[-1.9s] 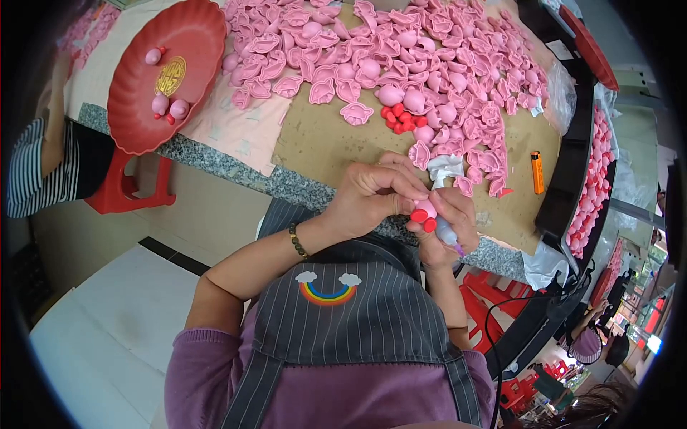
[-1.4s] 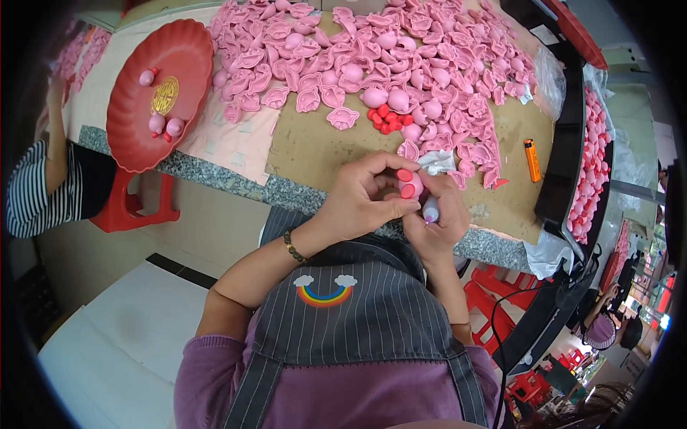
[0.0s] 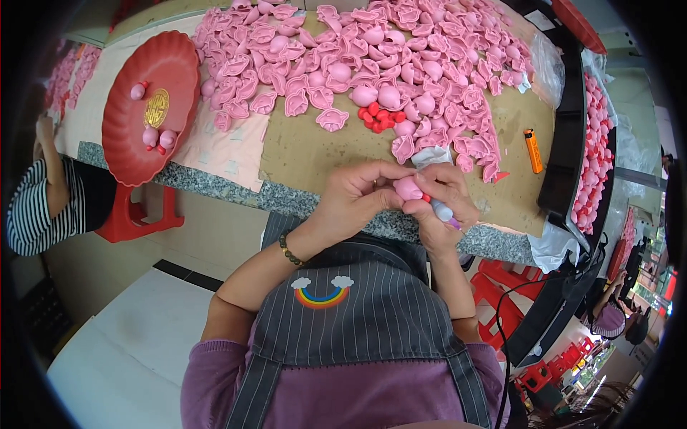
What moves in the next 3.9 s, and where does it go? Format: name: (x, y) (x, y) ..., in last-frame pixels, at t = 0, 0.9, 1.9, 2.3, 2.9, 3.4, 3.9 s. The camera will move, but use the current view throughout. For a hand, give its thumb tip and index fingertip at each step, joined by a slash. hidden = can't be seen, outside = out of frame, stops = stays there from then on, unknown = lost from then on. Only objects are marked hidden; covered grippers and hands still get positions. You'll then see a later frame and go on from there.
pink toy figure with red feet: (409, 189) (404, 191) (397, 203) (396, 202) (399, 195) (406, 202) (394, 209)
small glue bottle with purple nozzle: (442, 211) (437, 213) (432, 222) (430, 221) (431, 218) (432, 217) (405, 236)
left hand: (401, 199)/(410, 175) (396, 200)/(402, 174) (392, 208)/(398, 191) (392, 206)/(399, 190) (396, 202)/(405, 182) (395, 207)/(403, 186) (378, 201)/(385, 186)
right hand: (401, 204)/(418, 178) (396, 203)/(416, 177) (388, 215)/(401, 197) (386, 214)/(401, 197) (388, 221)/(407, 189) (390, 215)/(412, 181) (376, 215)/(406, 192)

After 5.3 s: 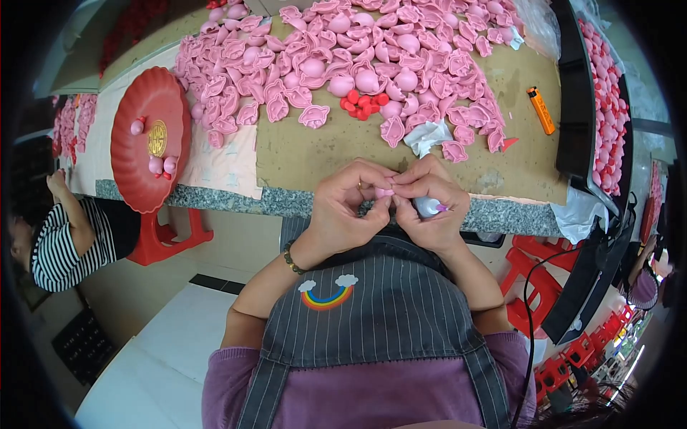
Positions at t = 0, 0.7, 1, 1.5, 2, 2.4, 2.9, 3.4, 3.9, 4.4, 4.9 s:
left hand: (383, 199)/(387, 186) (390, 207)/(393, 196) stops

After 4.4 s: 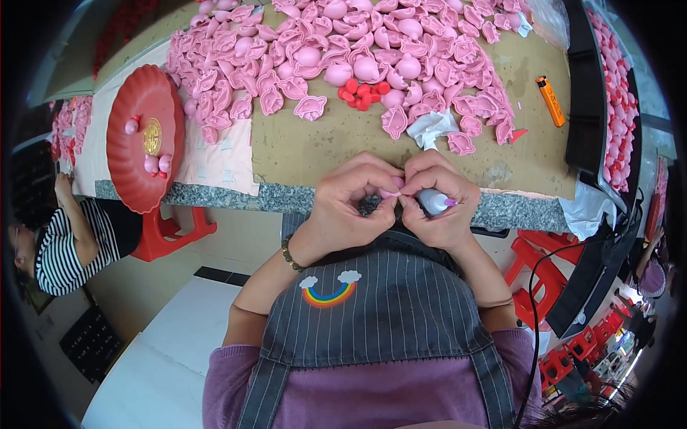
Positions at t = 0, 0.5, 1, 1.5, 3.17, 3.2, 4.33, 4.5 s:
pink toy figure with red feet: (393, 189) (393, 190) (393, 188) (393, 187) (390, 224) (390, 230) (384, 261) (389, 250)
small glue bottle with purple nozzle: (435, 201) (435, 201) (435, 203) (437, 204) (443, 220) (443, 226) (426, 253) (437, 245)
left hand: (395, 199)/(396, 189) (391, 200)/(397, 190) (391, 196)/(397, 183) (388, 196)/(393, 177) (384, 210)/(403, 209) (386, 215)/(403, 215) (384, 253)/(395, 250) (388, 259)/(397, 241)
right hand: (405, 194)/(411, 192) (406, 195)/(410, 192) (405, 193)/(408, 188) (406, 195)/(409, 183) (408, 220)/(399, 207) (408, 225)/(399, 214) (399, 252)/(393, 253) (405, 246)/(404, 239)

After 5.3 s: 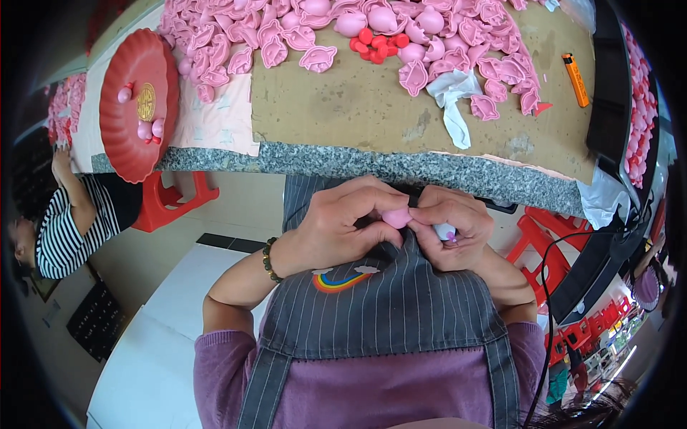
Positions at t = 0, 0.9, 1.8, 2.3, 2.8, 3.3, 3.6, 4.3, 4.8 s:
pink toy figure with red feet: (396, 217) (395, 221) (394, 219) (394, 218) (406, 182) (416, 184) (415, 196) (403, 177) (403, 191)
small glue bottle with purple nozzle: (444, 231) (444, 234) (443, 233) (443, 232) (460, 197) (448, 198) (441, 213) (434, 194) (438, 207)
left hand: (400, 238)/(403, 205) (402, 240)/(406, 210) (402, 237)/(403, 210) (403, 235)/(404, 209) (409, 199)/(404, 172) (405, 189)/(409, 174) (402, 191)/(401, 187) (383, 164)/(390, 163) (380, 186)/(391, 174)
right hand: (410, 220)/(416, 216) (407, 224)/(413, 221) (408, 222)/(411, 220) (410, 220)/(413, 220) (416, 218)/(428, 168) (394, 216)/(418, 153) (389, 211)/(413, 168) (382, 194)/(405, 154) (381, 221)/(402, 166)

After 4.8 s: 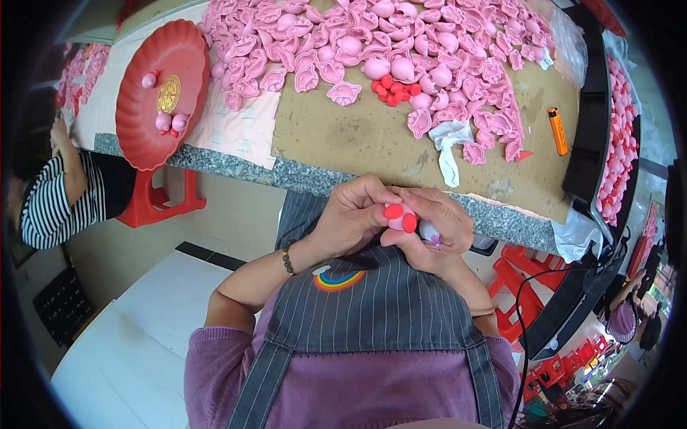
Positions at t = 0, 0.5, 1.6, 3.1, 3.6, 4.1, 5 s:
pink toy figure with red feet: (400, 217) (400, 194) (391, 224) (399, 204) (402, 217) stops
small glue bottle with purple nozzle: (429, 233) (430, 217) (409, 244) (456, 224) (442, 244) stops
left hand: (382, 210)/(391, 202) (380, 185)/(400, 185) (370, 211)/(382, 213) (399, 221)/(401, 192) (407, 235)/(410, 202) stops
right hand: (379, 241)/(402, 195) (381, 216)/(409, 176) (378, 237)/(402, 225) (416, 217)/(426, 205) (409, 222)/(417, 217) stops

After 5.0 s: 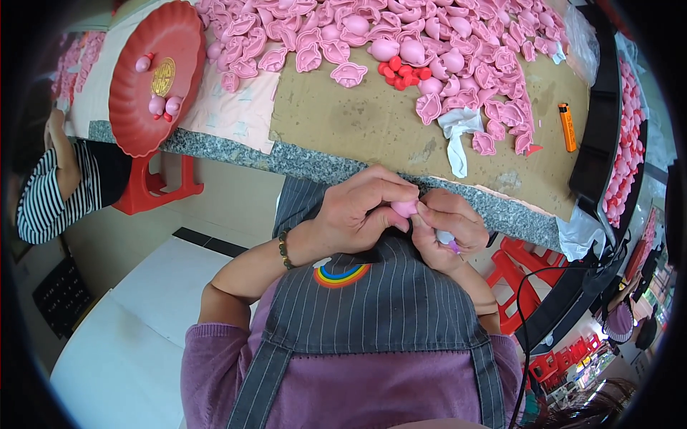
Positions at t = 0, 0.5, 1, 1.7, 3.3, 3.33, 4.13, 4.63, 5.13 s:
pink toy figure with red feet: (405, 207) (380, 150) (373, 137) (399, 164) (396, 186) stops
small glue bottle with purple nozzle: (445, 237) (459, 192) (448, 191) (453, 186) (441, 212) stops
left hand: (410, 223)/(414, 194) (356, 134)/(395, 131) (344, 114)/(390, 115) (396, 175)/(411, 150) (402, 194)/(403, 188) (403, 194)/(403, 188) unknown
right hand: (411, 213)/(421, 211) (427, 176)/(431, 161) (417, 177)/(419, 159) (415, 170)/(416, 158) (416, 190)/(416, 185) stops

